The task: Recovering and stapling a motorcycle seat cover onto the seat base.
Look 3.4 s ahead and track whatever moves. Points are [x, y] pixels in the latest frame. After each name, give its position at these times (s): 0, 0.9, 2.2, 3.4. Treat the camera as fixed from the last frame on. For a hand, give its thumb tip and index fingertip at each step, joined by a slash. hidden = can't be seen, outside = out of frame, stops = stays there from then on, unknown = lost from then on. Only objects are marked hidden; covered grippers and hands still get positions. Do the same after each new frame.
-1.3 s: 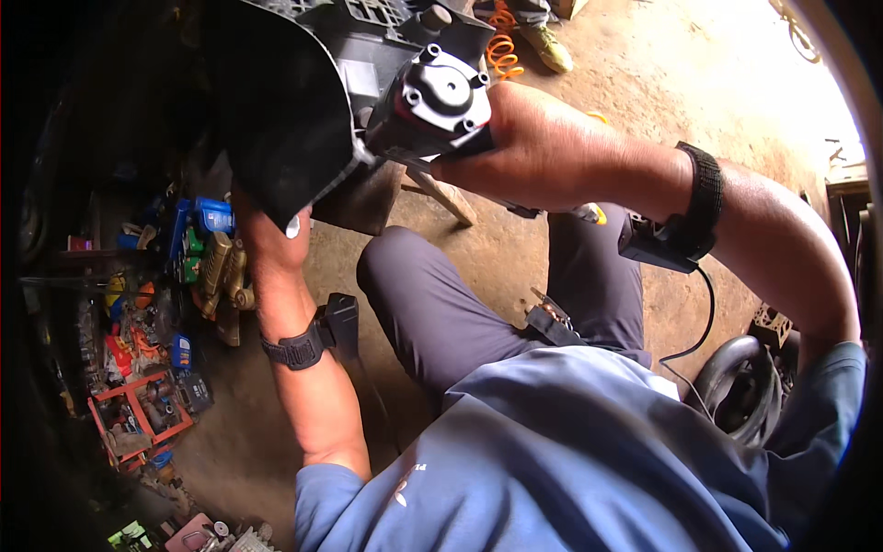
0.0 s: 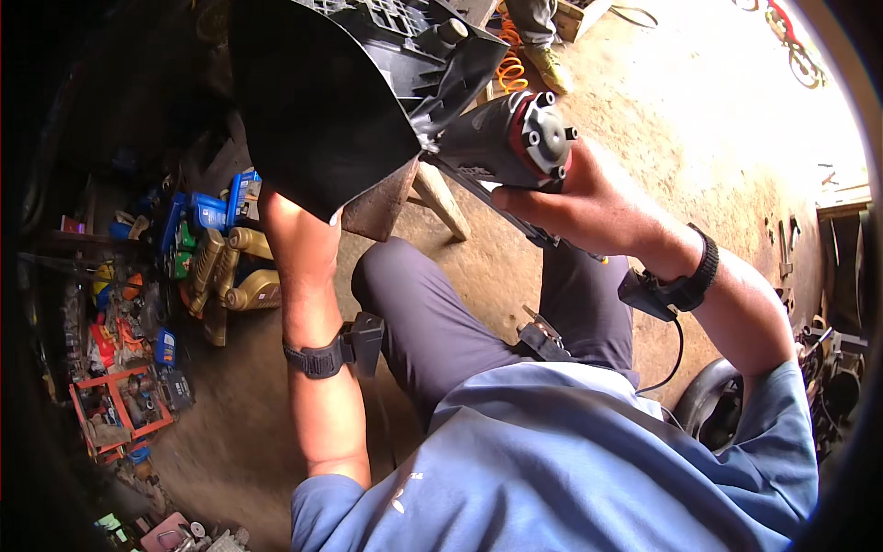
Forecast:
pneumatic staple gun: [508, 141] [529, 118] [505, 92] [521, 54]
motorcycle seat with black cover: [345, 97] [365, 122] [360, 117] [335, 92]
left hand: [349, 152]/[314, 123] [330, 156]/[332, 137] [329, 152]/[308, 129] [334, 143]/[273, 114]
right hand: [497, 203]/[494, 172] [498, 181]/[490, 156] [510, 138]/[519, 125] [542, 92]/[537, 71]

